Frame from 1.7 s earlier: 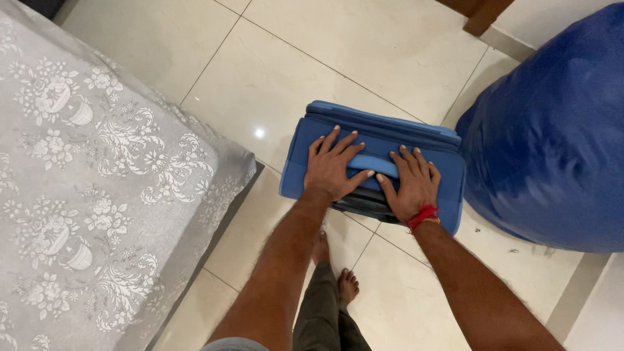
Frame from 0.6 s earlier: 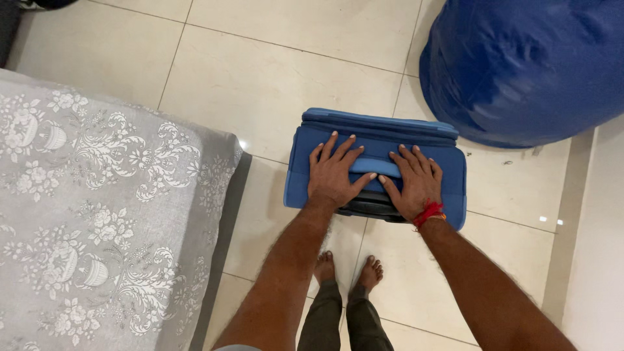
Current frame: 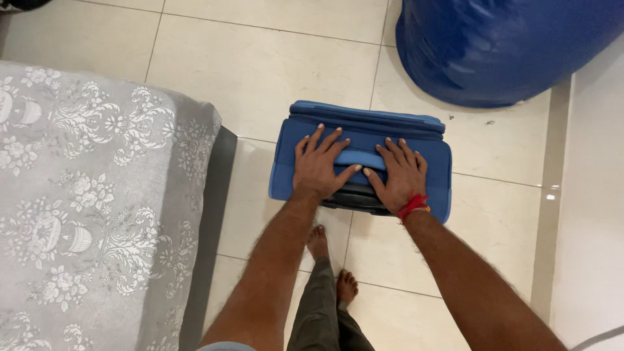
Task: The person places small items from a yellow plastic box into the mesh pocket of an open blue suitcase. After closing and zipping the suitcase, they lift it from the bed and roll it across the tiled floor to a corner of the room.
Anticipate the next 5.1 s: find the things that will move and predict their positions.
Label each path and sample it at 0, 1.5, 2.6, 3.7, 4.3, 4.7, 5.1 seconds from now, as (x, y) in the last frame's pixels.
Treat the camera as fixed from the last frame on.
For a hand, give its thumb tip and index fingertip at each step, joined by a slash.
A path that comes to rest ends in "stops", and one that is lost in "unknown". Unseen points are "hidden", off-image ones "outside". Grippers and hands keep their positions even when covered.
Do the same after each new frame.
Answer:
blue suitcase: (362, 160) outside (392, 341) outside outside outside outside
left hand: (359, 170)/(347, 143) outside/(376, 337) outside/(386, 317) outside/(376, 326) outside outside outside
right hand: (367, 172)/(379, 148) outside outside/(416, 336) outside/(402, 349) outside outside outside

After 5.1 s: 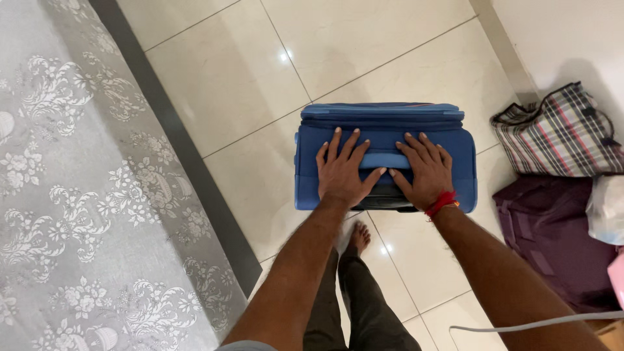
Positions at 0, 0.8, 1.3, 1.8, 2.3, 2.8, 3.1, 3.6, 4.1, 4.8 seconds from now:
blue suitcase: (385, 159) (405, 231) (402, 277) (394, 307) (389, 311) (419, 307) (425, 307) (414, 307) (412, 305) (397, 307)
left hand: (383, 172)/(366, 143) (400, 244)/(396, 209) (394, 288)/(400, 254) (385, 318)/(400, 285) (379, 319)/(396, 290) (413, 314)/(427, 285) (420, 316)/(436, 288) (408, 315)/(423, 287) (405, 312)/(421, 284) (388, 315)/(405, 287)
right hand: (392, 172)/(400, 144) (407, 246)/(425, 224) (399, 292)/(422, 276) (389, 323)/(415, 315) (381, 326)/(409, 322) (416, 323)/(442, 315) (423, 326)/(447, 319) (410, 325)/(434, 317) (406, 322)/(431, 314) (386, 324)/(415, 316)

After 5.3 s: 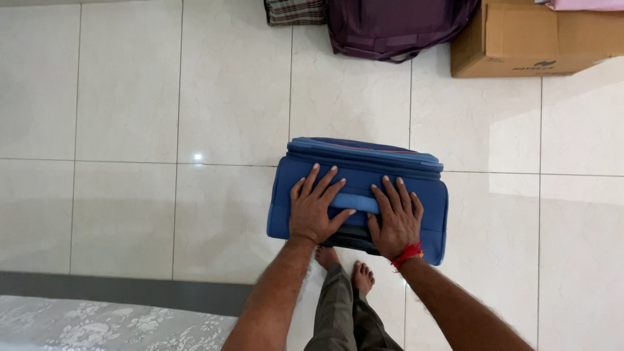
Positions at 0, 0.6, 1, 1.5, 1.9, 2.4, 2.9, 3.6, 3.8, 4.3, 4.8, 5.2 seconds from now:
blue suitcase: (358, 199) (356, 197) (355, 196) (358, 194) (360, 196) (362, 201) (361, 199) (352, 193) (353, 183) (353, 187) (352, 193) (350, 196)
left hand: (355, 210)/(343, 181) (353, 209)/(341, 180) (352, 209)/(340, 180) (355, 206)/(343, 177) (355, 208)/(344, 178) (355, 217)/(346, 193) (356, 228)/(344, 190) (341, 238)/(352, 193) (338, 226)/(352, 183) (339, 236)/(350, 187) (341, 245)/(345, 200) (338, 221)/(341, 207)
right hand: (372, 215)/(375, 186) (370, 212)/(373, 184) (369, 212)/(372, 183) (371, 211)/(375, 181) (372, 213)/(376, 184) (373, 224)/(377, 194) (358, 225)/(374, 188) (365, 242)/(379, 197) (364, 233)/(381, 188) (361, 239)/(380, 193) (363, 243)/(372, 190) (361, 229)/(359, 201)

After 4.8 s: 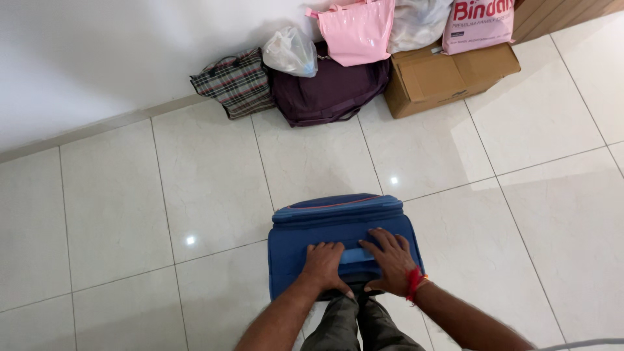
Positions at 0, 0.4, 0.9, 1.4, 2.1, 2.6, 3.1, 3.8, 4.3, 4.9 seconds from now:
blue suitcase: (344, 246) (344, 248) (348, 264) (353, 261) (347, 260) (348, 256) (350, 239) (345, 206) (344, 194) (345, 179)
left hand: (349, 298)/(340, 253) (340, 274)/(339, 259) (349, 307)/(346, 294) (360, 299)/(351, 287) (354, 289)/(344, 277) (353, 289)/(342, 278) (355, 275)/(348, 259) (340, 225)/(340, 213) (338, 213)/(339, 201) (340, 215)/(340, 181)
right hand: (368, 291)/(360, 239) (363, 276)/(353, 250) (365, 307)/(364, 288) (368, 300)/(370, 282) (355, 283)/(359, 273) (356, 285)/(359, 268) (360, 269)/(363, 254) (356, 227)/(352, 209) (352, 210)/(355, 201) (360, 216)/(352, 179)

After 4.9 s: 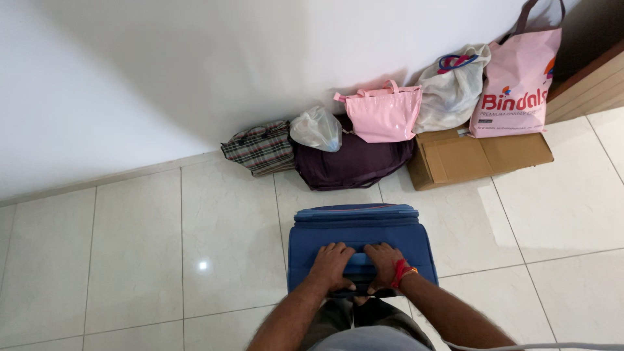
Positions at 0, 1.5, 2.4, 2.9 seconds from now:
blue suitcase: (360, 250) (361, 241) (358, 214) (357, 212)
left hand: (352, 289)/(354, 252) (351, 285)/(354, 245) (350, 252)/(353, 212) (322, 264)/(318, 228)
right hand: (373, 292)/(366, 249) (377, 284)/(367, 241) (374, 251)/(366, 213) (377, 236)/(375, 212)

